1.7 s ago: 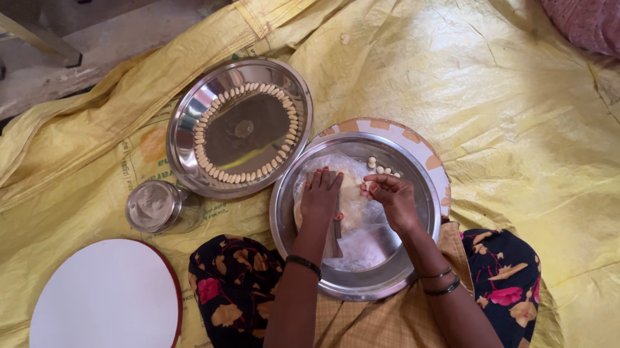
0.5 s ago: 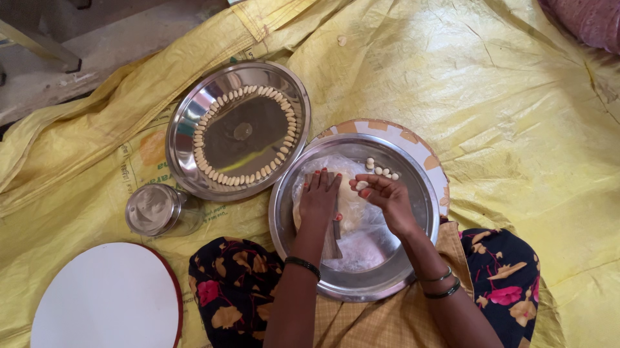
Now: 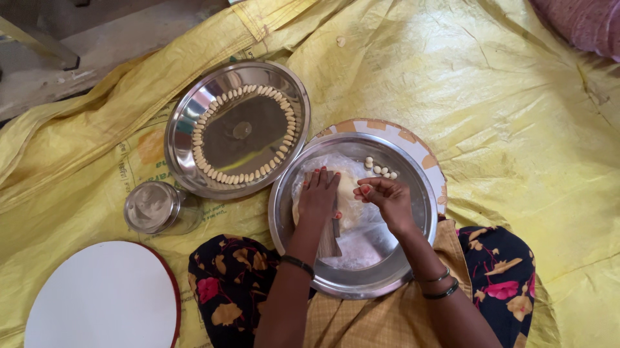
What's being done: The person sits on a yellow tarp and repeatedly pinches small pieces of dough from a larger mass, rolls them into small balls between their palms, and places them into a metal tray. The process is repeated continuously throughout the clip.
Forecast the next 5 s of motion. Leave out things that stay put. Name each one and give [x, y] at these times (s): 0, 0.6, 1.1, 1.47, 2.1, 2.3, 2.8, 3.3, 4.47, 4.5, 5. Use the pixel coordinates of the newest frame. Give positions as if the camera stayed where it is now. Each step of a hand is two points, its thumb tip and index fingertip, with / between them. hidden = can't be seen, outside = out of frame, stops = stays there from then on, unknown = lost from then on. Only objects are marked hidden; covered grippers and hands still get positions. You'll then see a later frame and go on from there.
small dough ball: [365, 190] hidden hidden hidden hidden hidden hidden hidden [321, 200] [320, 200] hidden
left hand: [336, 217]/[336, 173] [286, 170]/[325, 152] [278, 168]/[326, 147] [275, 169]/[322, 146] [274, 168]/[327, 144] [270, 167]/[319, 140] [278, 166]/[330, 145] [277, 169]/[325, 144] [276, 167]/[324, 143] [276, 168]/[324, 143] [287, 168]/[334, 150]
right hand: [365, 189]/[360, 184] [315, 231]/[314, 203] [312, 234]/[312, 200] [311, 240]/[310, 203] [306, 240]/[313, 198] [304, 241]/[309, 201] [302, 244]/[316, 194] [311, 251]/[314, 200] [310, 245]/[319, 196] [310, 240]/[322, 193] [308, 239]/[321, 191]

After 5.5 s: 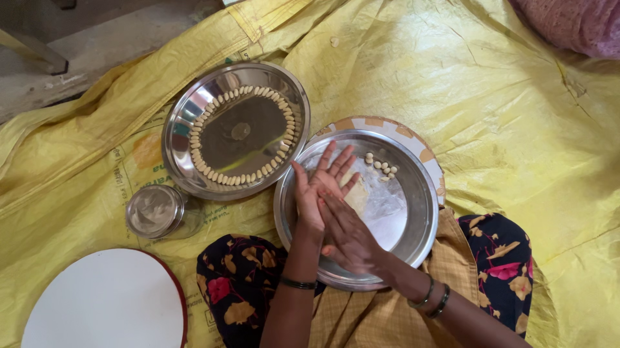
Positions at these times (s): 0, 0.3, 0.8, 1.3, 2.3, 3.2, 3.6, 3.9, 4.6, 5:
small dough ball: hidden hidden hidden hidden [389, 165] [373, 161] stops
left hand: [291, 164]/[335, 144] [297, 164]/[343, 146] [290, 164]/[333, 147] [291, 166]/[331, 150] [335, 224]/[326, 171] [331, 223]/[338, 174] stops
right hand: [322, 246]/[321, 195] [325, 236]/[327, 188] [325, 244]/[321, 200] [339, 223]/[331, 202] [387, 172]/[386, 160] [357, 186]/[356, 179] [356, 186]/[358, 183] [360, 196]/[356, 181] [362, 186]/[360, 181] [365, 186]/[362, 179]

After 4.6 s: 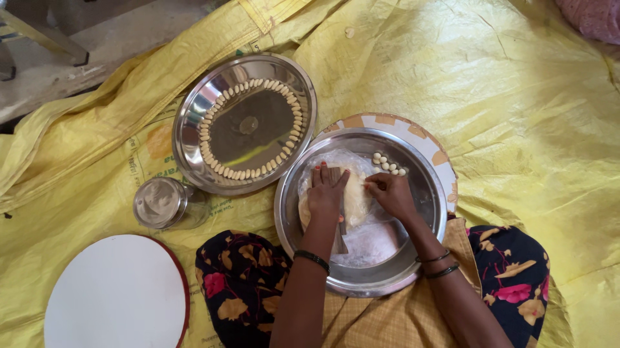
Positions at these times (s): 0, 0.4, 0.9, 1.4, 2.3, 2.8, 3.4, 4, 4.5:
small dough ball: hidden [372, 183] [374, 183] [386, 167] [378, 181] [375, 185] stops
left hand: [337, 219]/[348, 169] [337, 221]/[347, 169] [337, 219]/[347, 169] [337, 220]/[349, 169] [337, 216]/[347, 167] [337, 218]/[347, 167] [337, 218]/[347, 167] [339, 216]/[345, 166] [371, 185]/[373, 191]
right hand: [369, 185]/[368, 179] [373, 184]/[370, 176] [376, 184]/[372, 178] [394, 169]/[389, 162] [381, 182]/[377, 172] [376, 182]/[371, 177] [377, 184]/[372, 179] [372, 192]/[369, 181] [373, 192]/[371, 182]

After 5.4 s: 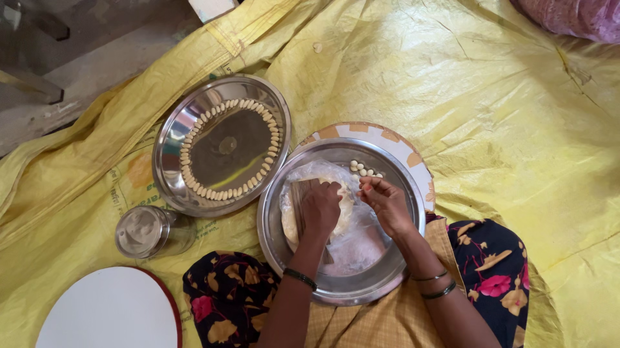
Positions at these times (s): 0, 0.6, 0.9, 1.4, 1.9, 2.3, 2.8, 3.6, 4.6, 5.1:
small dough ball: [361, 190] [342, 193] hidden hidden hidden hidden hidden hidden hidden hidden
left hand: [340, 195]/[337, 189] [311, 173]/[336, 165] [288, 172]/[327, 154] [286, 170]/[332, 151] [277, 172]/[318, 148] [278, 172]/[322, 151] [286, 176]/[329, 158] [278, 179]/[321, 159] [268, 177]/[309, 153] [286, 174]/[324, 154]
right hand: [369, 190]/[365, 182] [344, 193]/[342, 191] [321, 225]/[317, 197] [319, 233]/[317, 196] [312, 249]/[310, 207] [309, 248]/[317, 200] [309, 246]/[317, 194] [298, 245]/[308, 194] [302, 245]/[310, 194] [301, 231]/[310, 182]

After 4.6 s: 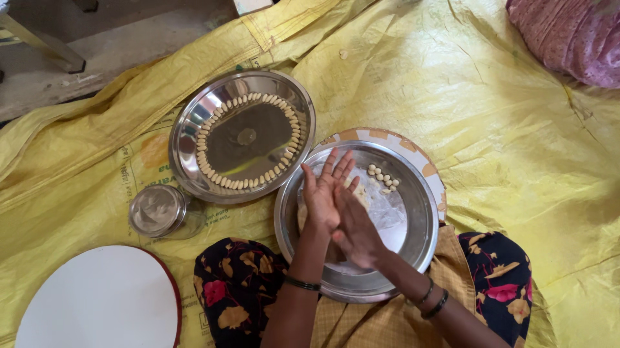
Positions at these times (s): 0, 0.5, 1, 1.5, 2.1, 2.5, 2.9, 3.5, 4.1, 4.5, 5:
left hand: [300, 166]/[338, 149] [317, 165]/[351, 152] [315, 165]/[353, 152] [299, 165]/[336, 150] [308, 168]/[345, 156] [314, 170]/[347, 161] [296, 167]/[326, 155] [340, 229]/[332, 178] [339, 228]/[339, 176] [341, 230]/[339, 178] [341, 229]/[348, 180]
right hand: [333, 232]/[338, 186] [336, 217]/[341, 175] [332, 223]/[334, 181] [326, 238]/[328, 190] [327, 207]/[333, 173] [334, 203]/[337, 170] [345, 210]/[339, 199] [395, 175]/[390, 163] [359, 196]/[361, 195] [364, 194]/[365, 190] [369, 193]/[363, 185]

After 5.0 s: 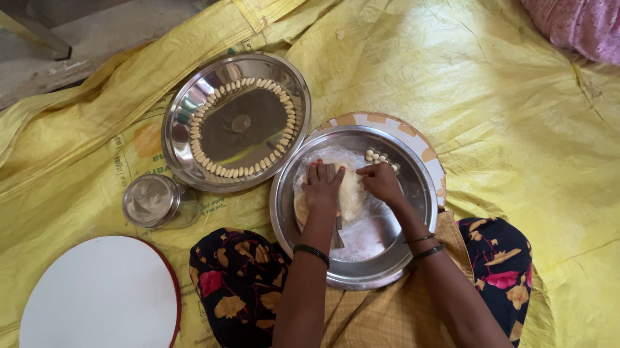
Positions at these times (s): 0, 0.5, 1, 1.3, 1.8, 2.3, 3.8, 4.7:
small dough ball: hidden hidden [361, 179] [365, 177] [367, 175] [371, 170] [369, 176] [365, 177]
left hand: [336, 215]/[343, 166] [335, 214]/[341, 166] [332, 197]/[341, 165] [334, 202]/[340, 165] [334, 200]/[341, 165] [333, 195]/[342, 164] [335, 214]/[341, 166] [336, 214]/[341, 165]
right hand: [365, 179]/[358, 170] [366, 180]/[361, 177] [365, 179]/[363, 178] [367, 184]/[361, 173] [371, 174]/[367, 171] [373, 172]/[369, 163] [369, 180]/[367, 170] [366, 179]/[362, 171]

